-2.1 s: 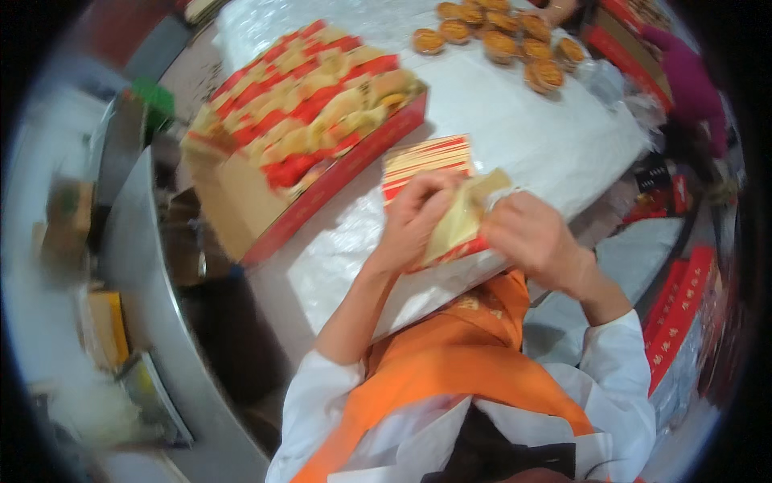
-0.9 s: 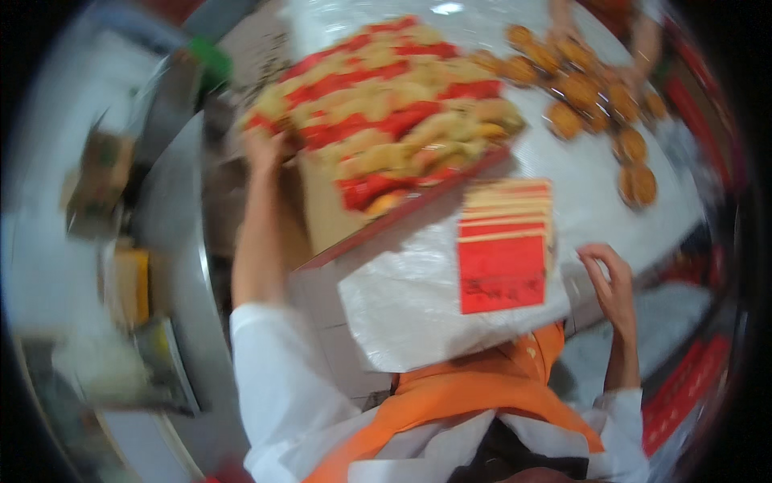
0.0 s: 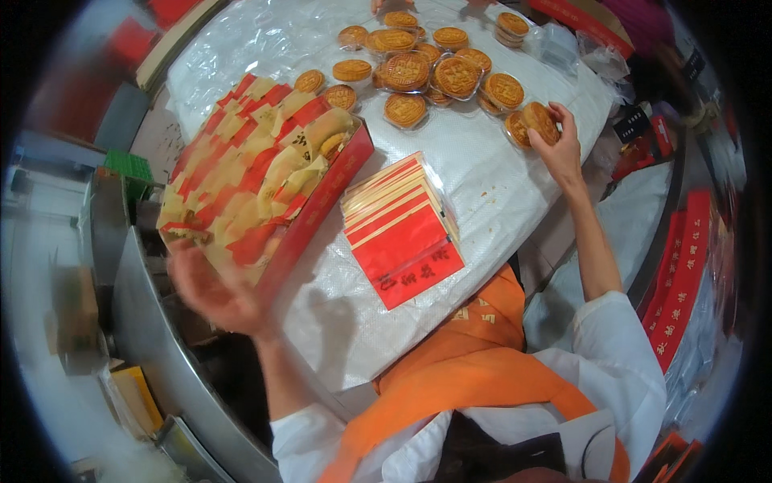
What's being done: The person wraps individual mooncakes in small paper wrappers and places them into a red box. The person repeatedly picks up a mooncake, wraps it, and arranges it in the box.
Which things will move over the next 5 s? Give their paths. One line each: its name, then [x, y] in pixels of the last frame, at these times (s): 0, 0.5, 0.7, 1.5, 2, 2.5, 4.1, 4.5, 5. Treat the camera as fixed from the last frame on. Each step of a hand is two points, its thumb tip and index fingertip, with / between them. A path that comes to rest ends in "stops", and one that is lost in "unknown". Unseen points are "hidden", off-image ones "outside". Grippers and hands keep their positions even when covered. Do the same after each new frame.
mooncake in clear tray: [539, 124] [449, 250] [466, 247] [491, 222] [446, 243] [385, 282] hidden hidden hidden
red and tan paper wrapper: [408, 257] [408, 257] [408, 257] [416, 257] [405, 258] [406, 243] [189, 232] stops
mooncake in clear tray: [503, 91] [503, 91] [503, 91] [503, 91] [503, 91] [503, 91] [502, 92] [516, 116] [470, 207]
left hand: [227, 259]/[185, 250] [442, 242]/[427, 224] [458, 239]/[442, 221] [421, 251]/[419, 247] [422, 258]/[417, 247] [403, 253]/[400, 250] [182, 225]/[153, 223] [291, 243]/[248, 220] [465, 209]/[446, 189]
right hand: [530, 131]/[547, 105] [478, 233]/[464, 210] [488, 221]/[478, 207] [509, 202]/[500, 195] [467, 222]/[466, 207] [460, 246]/[443, 221] [499, 106]/[509, 72] [537, 98]/[503, 98] [489, 183]/[456, 187]

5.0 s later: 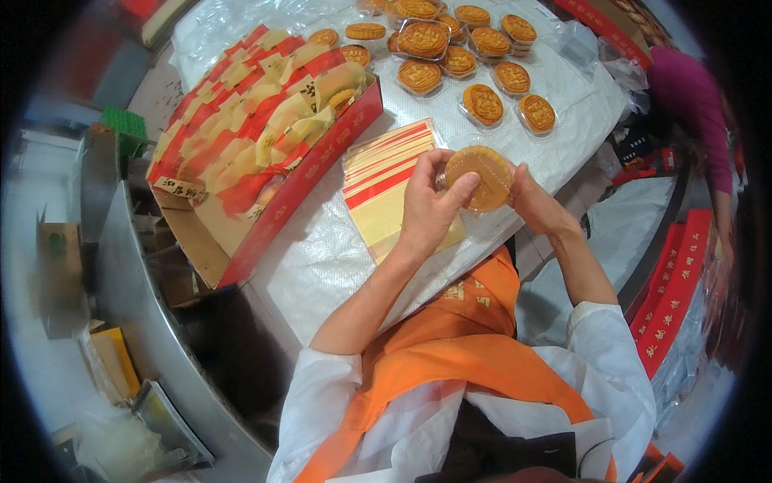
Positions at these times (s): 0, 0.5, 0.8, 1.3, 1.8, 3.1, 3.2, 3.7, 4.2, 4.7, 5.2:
mooncake in clear tray: [479, 178] [500, 171] [501, 175] [489, 180] [489, 185] [459, 207] [456, 207] [429, 236] [426, 260] [382, 207] hidden
tan and red paper wrapper: [388, 221] [388, 221] [408, 218] [407, 220] [407, 219] [391, 233] [395, 232] [410, 241] [423, 253] [382, 194] [170, 170]
left hand: [475, 177]/[455, 156] [435, 221]/[425, 184] [424, 220]/[421, 207] [426, 231]/[423, 218] [419, 223]/[418, 219] [418, 224]/[417, 213] [424, 227]/[426, 219] [432, 233]/[433, 227] [406, 219]/[415, 212] [417, 234]/[399, 182] [186, 189]/[176, 183]
right hand: [503, 155]/[466, 156] [516, 167]/[507, 159] [521, 170]/[509, 164] [509, 173]/[498, 168] [511, 175]/[499, 172] [474, 198]/[475, 178] [473, 199]/[473, 180] [453, 281]/[440, 234] [477, 283]/[451, 273] [413, 220]/[385, 212] [472, 156]/[463, 155]

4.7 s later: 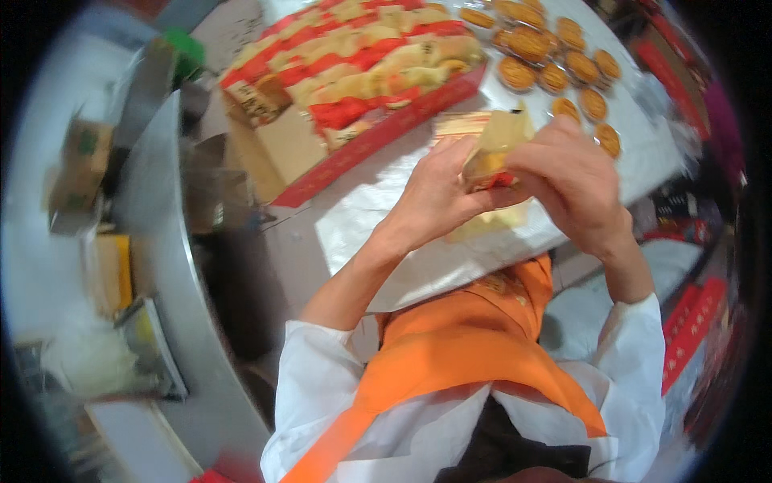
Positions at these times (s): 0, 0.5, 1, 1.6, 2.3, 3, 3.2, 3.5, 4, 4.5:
tan and red paper wrapper: [496, 151] [247, 81] [246, 90] [258, 93] stops
mooncake in clear tray: [563, 112] [563, 112] [563, 112] [561, 131] [556, 178] [559, 184] [545, 181] [526, 202] [508, 197] [528, 215]
tan and red paper wrapper: [489, 217] [489, 217] [489, 217] [489, 217] [489, 217] [490, 189] [487, 189] [488, 194] [503, 184] [531, 221]
left hand: [505, 202]/[502, 150] [258, 104]/[248, 96] [252, 107]/[226, 78] [244, 109]/[214, 85] [555, 178]/[542, 165] [482, 203]/[483, 196] [480, 205]/[482, 200] [485, 208]/[487, 201] [497, 198]/[505, 190] [492, 195]/[498, 195]
right hand: [522, 180]/[514, 159] [563, 152]/[554, 148] [569, 152]/[578, 132] [547, 143]/[557, 116] [579, 179]/[559, 169] [572, 184]/[567, 176] [560, 179]/[559, 166] [533, 197]/[534, 177] [524, 195]/[516, 169] [547, 254]/[552, 242]

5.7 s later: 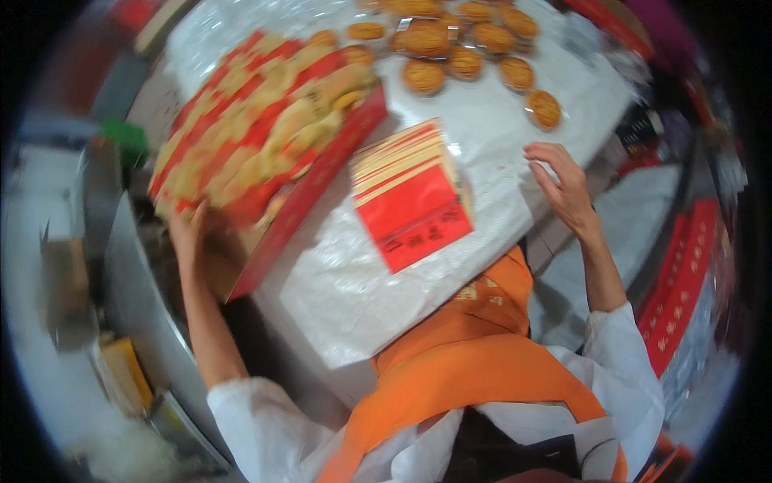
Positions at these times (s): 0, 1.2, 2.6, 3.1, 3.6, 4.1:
mooncake in clear tray: [543, 109] [472, 198] [469, 194] [449, 204] [464, 219] hidden
red and tan paper wrapper: [415, 219] [415, 219] [413, 226] [422, 223] [443, 239] [418, 197]
left hand: [205, 203]/[191, 189] [470, 207]/[454, 191] [429, 223]/[429, 213] [432, 219]/[431, 214] [415, 214]/[421, 207] [435, 224]/[416, 188]
right hand: [534, 169]/[532, 157] [487, 202]/[470, 186] [467, 189]/[465, 169] [470, 197]/[451, 189] [497, 250]/[486, 252] [468, 208]/[455, 206]

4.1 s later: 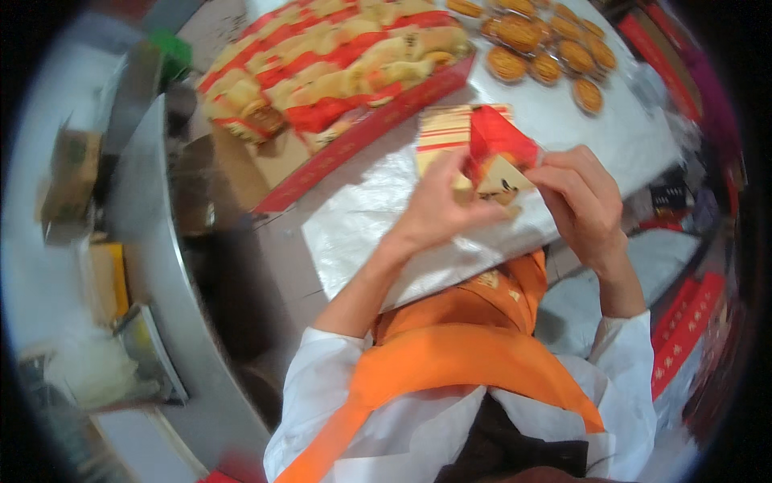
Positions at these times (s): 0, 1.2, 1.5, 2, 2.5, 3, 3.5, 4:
red and tan paper wrapper: [499, 155] [240, 114] [242, 102] stops
mooncake in clear tray: [586, 94] [582, 99] [577, 131] [541, 174] [557, 188] [527, 174] [520, 188] [510, 198]
tan and red paper wrapper: [437, 167] [437, 167] [437, 167] [437, 167] [467, 185] [465, 186] [468, 186] [477, 191]
left hand: [497, 190]/[485, 153] [246, 140]/[223, 115] [317, 134]/[272, 101] [533, 183]/[519, 165] [479, 196]/[480, 186] [477, 193]/[480, 184] [481, 193]/[485, 183] [499, 206]/[509, 191]
right hand: [538, 182]/[534, 172] [571, 106]/[586, 92] [580, 137]/[579, 132] [558, 180]/[542, 168] [569, 192]/[562, 185] [542, 168]/[535, 171] [526, 180]/[525, 185] [512, 190]/[510, 166]

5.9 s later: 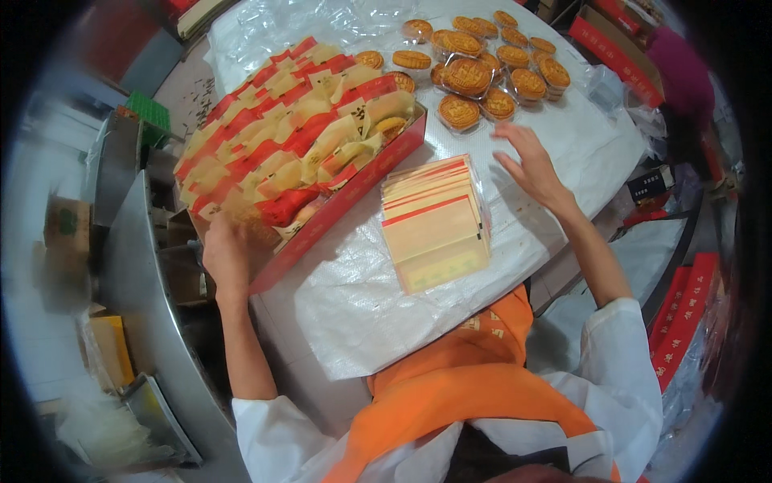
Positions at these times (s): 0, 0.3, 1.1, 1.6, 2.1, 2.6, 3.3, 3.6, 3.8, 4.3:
mooncake in clear tray: [467, 76] [469, 78] [467, 206] [523, 202] [523, 211] [493, 234] [477, 242] [470, 253] [465, 262] hidden
tan and red paper wrapper: [437, 246] [437, 246] [437, 246] [437, 246] [439, 243] [439, 248] [464, 250] [467, 275] [447, 273] [220, 231]
left hand: [244, 233]/[224, 213] [228, 266]/[193, 252] [462, 199]/[461, 183] [465, 236]/[454, 215] [451, 241]/[452, 237] [451, 244]/[452, 238] [456, 243]/[458, 234] [442, 225]/[448, 218] [465, 279]/[452, 238] [236, 253]/[224, 238]
right hand: [502, 158]/[502, 139] [495, 93]/[488, 81] [508, 226]/[507, 218] [531, 221]/[533, 198] [535, 212]/[525, 203] [501, 229]/[501, 217] [503, 252]/[489, 230] [503, 275]/[494, 262] [493, 284]/[478, 268] [527, 185]/[519, 177]

